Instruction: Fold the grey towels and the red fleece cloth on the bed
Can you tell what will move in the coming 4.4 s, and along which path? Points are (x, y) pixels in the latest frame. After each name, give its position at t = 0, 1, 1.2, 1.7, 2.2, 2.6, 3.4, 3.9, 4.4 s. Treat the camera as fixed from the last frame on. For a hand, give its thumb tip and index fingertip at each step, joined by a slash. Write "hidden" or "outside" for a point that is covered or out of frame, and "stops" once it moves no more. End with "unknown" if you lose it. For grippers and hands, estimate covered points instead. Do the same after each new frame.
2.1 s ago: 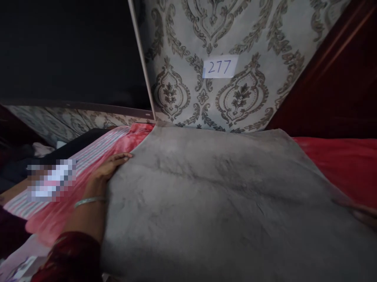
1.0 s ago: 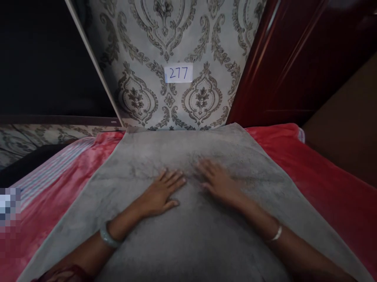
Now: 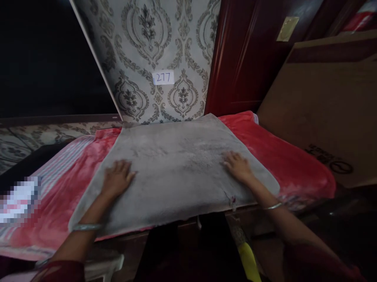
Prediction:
right hand: (225, 162)/(225, 155) (252, 173)/(254, 166) (246, 169)/(248, 164) (194, 163)/(193, 154) (231, 150)/(236, 144) (231, 152)/(236, 146) unknown

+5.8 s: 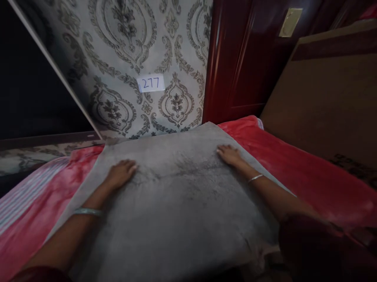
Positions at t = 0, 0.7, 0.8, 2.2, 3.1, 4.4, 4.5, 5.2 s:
grey towel: (174, 188) (174, 188) (174, 188) (181, 191) (174, 195) (169, 187) stops
left hand: (134, 167)/(135, 163) (101, 204)/(100, 191) (92, 206)/(89, 195) (74, 194)/(77, 185) (72, 191)/(71, 188) unknown
right hand: (216, 151)/(215, 148) (250, 174)/(252, 166) (252, 174)/(254, 167) (250, 158)/(253, 155) (254, 158)/(256, 153) (239, 158)/(236, 155) (238, 159)/(235, 156) (235, 162)/(232, 162)

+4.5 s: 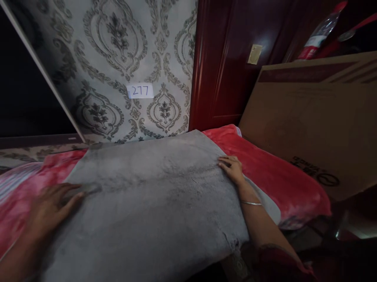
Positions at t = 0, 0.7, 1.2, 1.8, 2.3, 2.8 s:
grey towel: (156, 192) (157, 191) (168, 194) (163, 196) (161, 197) (160, 206)
right hand: (220, 163)/(217, 161) (217, 167)/(215, 167) (219, 171)/(218, 169) (218, 171)/(218, 169) (215, 174)/(215, 171) (224, 170)/(223, 171)

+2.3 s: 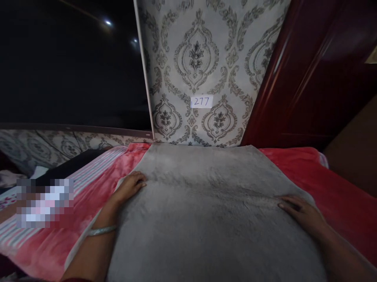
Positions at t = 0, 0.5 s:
grey towel: (203, 202) (204, 214)
left hand: (145, 183)/(144, 184) (137, 179)/(136, 182)
right hand: (277, 203)/(276, 200) (297, 204)/(293, 204)

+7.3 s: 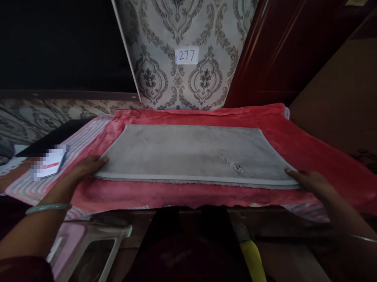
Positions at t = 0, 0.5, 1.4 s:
left hand: (109, 159)/(105, 165) (104, 159)/(100, 164) (146, 177)/(153, 175)

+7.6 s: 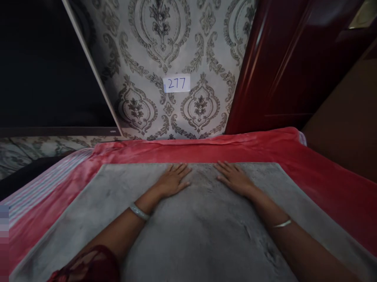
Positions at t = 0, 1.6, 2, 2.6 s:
grey towel: (191, 215) (191, 215) (202, 220) (191, 206)
left hand: (190, 183)/(192, 169) (65, 225)/(67, 213) (55, 239)/(54, 238) unknown

